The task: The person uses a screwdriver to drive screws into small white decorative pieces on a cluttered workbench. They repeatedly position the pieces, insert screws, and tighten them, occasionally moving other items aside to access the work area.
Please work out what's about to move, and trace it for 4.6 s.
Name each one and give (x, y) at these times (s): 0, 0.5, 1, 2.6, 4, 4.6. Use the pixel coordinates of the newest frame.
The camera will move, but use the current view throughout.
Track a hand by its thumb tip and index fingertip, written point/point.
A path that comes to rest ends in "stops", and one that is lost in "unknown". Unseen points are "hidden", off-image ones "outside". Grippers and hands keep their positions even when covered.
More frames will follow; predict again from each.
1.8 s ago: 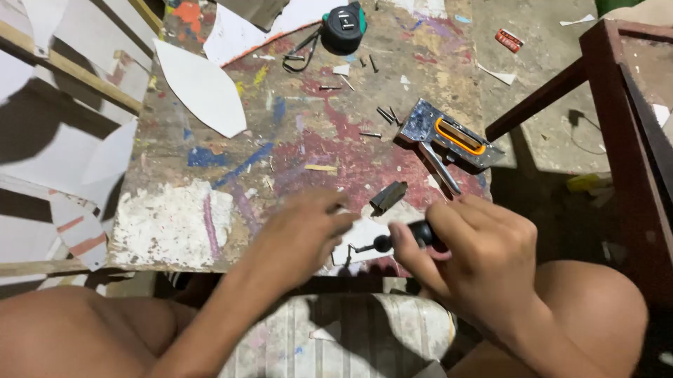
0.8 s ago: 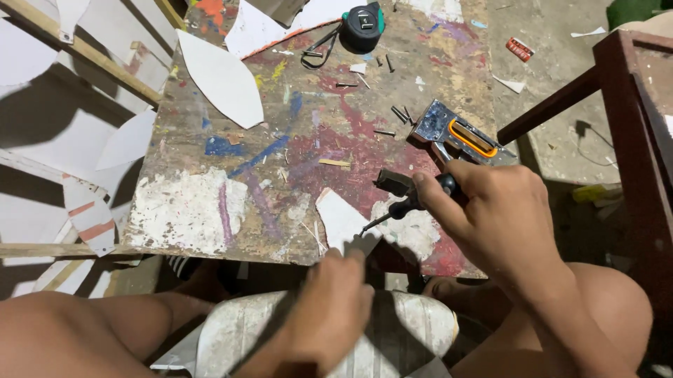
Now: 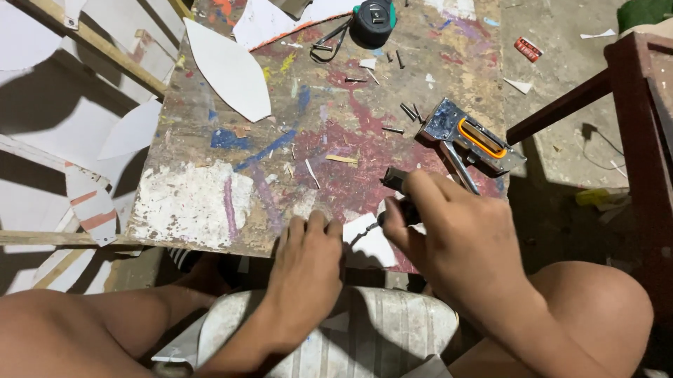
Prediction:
black-handled screwdriver: (391, 216) (396, 223) (458, 215) (464, 234) stops
small white angular cutout piece: (366, 242) (372, 243) (368, 240) (354, 218) (426, 244) (388, 213)
left hand: (314, 258)/(336, 227) (342, 279)/(347, 282) (346, 223)/(352, 224) (360, 227)/(340, 245) (412, 199)/(411, 230) (372, 228)/(359, 224)
right hand: (392, 202)/(421, 208) (410, 206)/(435, 216) (497, 182)/(495, 200) unknown

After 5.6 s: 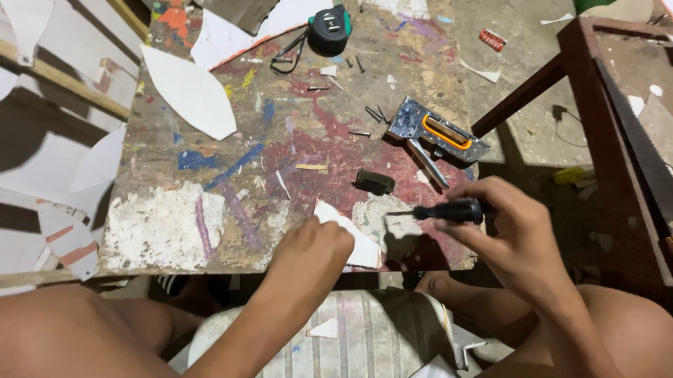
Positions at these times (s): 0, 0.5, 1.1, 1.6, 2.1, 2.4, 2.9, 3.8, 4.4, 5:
black-handled screwdriver: (433, 212) (441, 217) (423, 232) (407, 239) (386, 228) (383, 224) (380, 233) (384, 232) (382, 233) (380, 229)
small white angular cutout piece: (350, 237) (352, 240) (371, 233) (366, 235) (371, 238) (364, 264) (366, 256) (370, 241) (360, 234) (345, 254)
small dark screw: hidden (330, 237) (360, 238) (355, 241) (353, 241) (351, 240) (354, 243) stops
left hand: (308, 251)/(323, 259) (329, 248)/(312, 256) (359, 245)/(357, 244) (357, 244)/(358, 242) (347, 242)/(358, 239) (345, 246)/(357, 236) (344, 263)/(359, 224) (331, 269)/(347, 214) (310, 263)/(331, 212) (398, 317)/(382, 294)
right hand: (437, 228)/(446, 203) (438, 226)/(441, 209) (427, 236)/(434, 215) (405, 251)/(417, 215) (411, 238)/(394, 205) (387, 233)/(402, 199) (380, 240)/(400, 211) (390, 239)/(409, 210) (382, 238)/(412, 228) (379, 233)/(418, 221)

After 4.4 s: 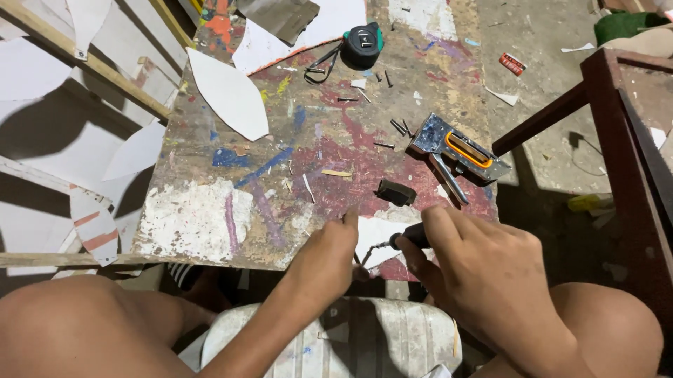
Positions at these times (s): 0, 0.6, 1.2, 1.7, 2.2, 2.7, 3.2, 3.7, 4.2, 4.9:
small white angular cutout piece: (379, 240) (362, 259) (375, 257) (380, 244) (378, 244) (359, 242) (367, 262) (376, 260) (368, 238) (372, 241)
left hand: (329, 265)/(351, 217) (411, 326)/(396, 301) (352, 313)/(362, 309) (412, 329)/(392, 289) (317, 228)/(344, 214) (360, 308)/(353, 297) (412, 333)/(401, 284) (340, 244)/(369, 225) (369, 306)/(374, 292) (320, 272)/(330, 238)
right hand: (405, 244)/(436, 236) (403, 239)/(441, 230) (406, 239)/(438, 224) (407, 236)/(446, 226) (408, 239)/(446, 228) (407, 235)/(448, 224) (409, 232)/(448, 214) (407, 235)/(449, 227) (401, 234)/(438, 222) (400, 234)/(438, 224)

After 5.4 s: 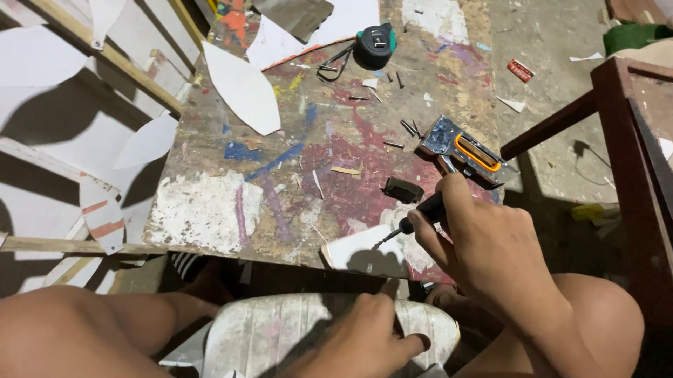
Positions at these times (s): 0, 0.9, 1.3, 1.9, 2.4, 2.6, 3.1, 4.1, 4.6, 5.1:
small white angular cutout piece: (367, 254) (391, 249) (392, 256) (365, 249) (386, 253) (391, 247) (396, 254) (378, 249) (391, 246) (393, 247)
left hand: (419, 339)/(390, 329) (351, 285)/(355, 301) (349, 240)/(390, 206) (411, 321)/(421, 295) (364, 296)/(364, 265) (401, 330)/(408, 302) (358, 233)/(398, 214) (333, 256)/(360, 240) (383, 301)/(377, 309) (357, 226)/(395, 202)
right hand: (413, 221)/(455, 209) (413, 227)/(453, 218) (408, 233)/(440, 215) (411, 226)/(444, 209) (415, 225)/(450, 211) (413, 226)/(445, 213) (404, 232)/(424, 186) (408, 224)/(442, 205) (412, 222)/(448, 210) (411, 232)/(429, 188)

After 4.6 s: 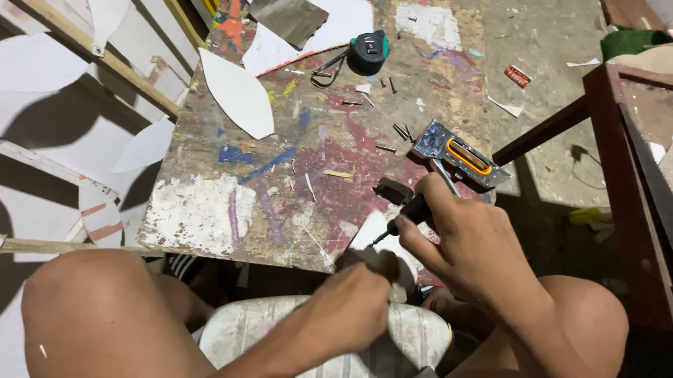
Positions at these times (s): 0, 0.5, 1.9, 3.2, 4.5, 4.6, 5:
black-handled screwdriver: (401, 222) (399, 226) (404, 224) (400, 228) (412, 224) (410, 228) (408, 239)
small white angular cutout piece: (380, 248) (383, 249) (371, 233) (372, 238) (386, 239) (387, 238) (377, 249)
left hand: (371, 302)/(366, 310) (348, 228)/(385, 204) (342, 268)/(347, 274) (334, 251)/(343, 250) (360, 264)/(359, 262) (358, 241)/(366, 237) (380, 226)/(397, 220)
right hand: (399, 223)/(434, 211) (397, 233)/(415, 190) (404, 231)/(430, 210) (401, 236)/(412, 185) (417, 233)/(431, 215) (416, 239)/(427, 220) (413, 253)/(420, 229)

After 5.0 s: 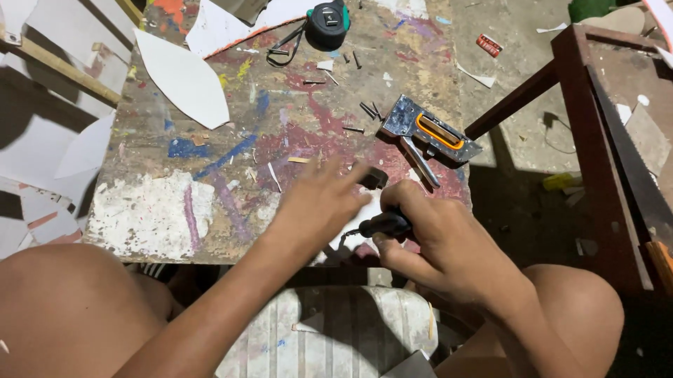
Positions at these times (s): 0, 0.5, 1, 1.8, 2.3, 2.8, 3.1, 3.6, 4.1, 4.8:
black-handled screwdriver: (375, 226) (371, 223) (370, 214) (353, 223) (370, 212) (367, 215) (361, 210) (359, 210) (361, 212) (365, 201)
small white angular cutout piece: (349, 237) (348, 236) (356, 246) (325, 222) (348, 245) (351, 246) (359, 238) (340, 228) (332, 217) (333, 242)
small dark block: (371, 177) (340, 156) (328, 156) stops
left hand: (351, 213)/(368, 205) (337, 212)/(366, 194) (310, 247)/(321, 245) (300, 250)/(307, 258) (310, 266)/(311, 273) (291, 230)/(311, 231) (316, 238)/(321, 237) (289, 221)/(294, 225) (307, 272)/(306, 278) (261, 248)/(278, 262)
right hand: (381, 241)/(387, 215) (373, 237)/(382, 214) (371, 223)/(386, 198) (347, 236)/(366, 216) (367, 214)/(385, 197) (365, 219)/(378, 199) (356, 213)/(377, 189) (354, 216)/(372, 191) (363, 217)/(371, 190) (358, 206)/(384, 185)

